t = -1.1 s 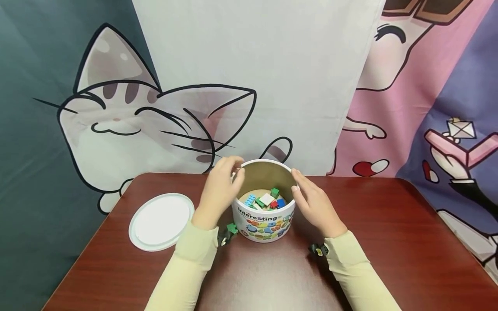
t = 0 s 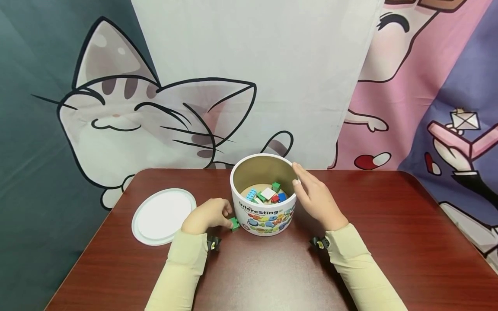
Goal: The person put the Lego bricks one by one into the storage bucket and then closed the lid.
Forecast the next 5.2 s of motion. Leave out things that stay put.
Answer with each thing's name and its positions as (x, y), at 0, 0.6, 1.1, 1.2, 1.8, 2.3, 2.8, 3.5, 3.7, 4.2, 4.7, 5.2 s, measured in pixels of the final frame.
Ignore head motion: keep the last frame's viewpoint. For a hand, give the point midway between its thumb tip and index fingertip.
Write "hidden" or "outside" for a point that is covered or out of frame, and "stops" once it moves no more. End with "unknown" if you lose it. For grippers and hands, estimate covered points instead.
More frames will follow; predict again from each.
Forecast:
green Lego brick: (234, 224) (233, 222) (232, 222) (231, 220) (224, 193) (222, 177) (236, 172) (263, 173) (262, 181) (262, 198) stops
left hand: (229, 222) (229, 228) (228, 226) (227, 224) (222, 197) (219, 179) (234, 175) (262, 176) (261, 172) (247, 169) (222, 173) (185, 176)

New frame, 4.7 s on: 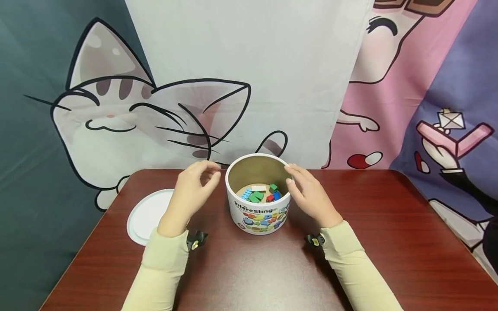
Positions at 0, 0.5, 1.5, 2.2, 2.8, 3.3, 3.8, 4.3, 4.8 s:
round white bucket lid: (157, 217) (157, 217) (160, 217) (164, 217) (171, 208) (166, 196) (179, 180) (233, 159) (251, 167)
left hand: (217, 172) (181, 175) (130, 202) (135, 208) (138, 202) (135, 178) (138, 162) (193, 165) (209, 175)
right hand: (286, 174) (277, 184) (196, 226) (187, 224) (199, 212) (191, 216) (209, 200) (269, 164) (288, 159)

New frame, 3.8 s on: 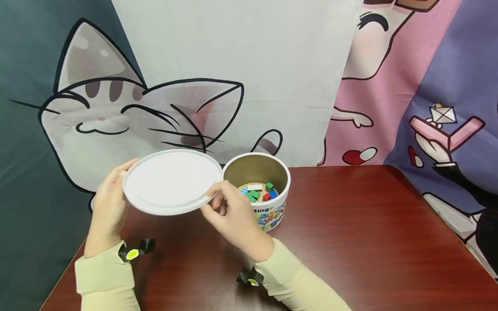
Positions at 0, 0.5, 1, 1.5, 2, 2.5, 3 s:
round white bucket lid: (173, 181) (227, 159) (246, 167) (254, 173) (255, 177) stops
left hand: (130, 165) (187, 166) (204, 176) (221, 179) (223, 180) stops
right hand: (204, 202) (264, 163) (283, 157) (287, 161) (284, 169) (270, 164) (262, 165)

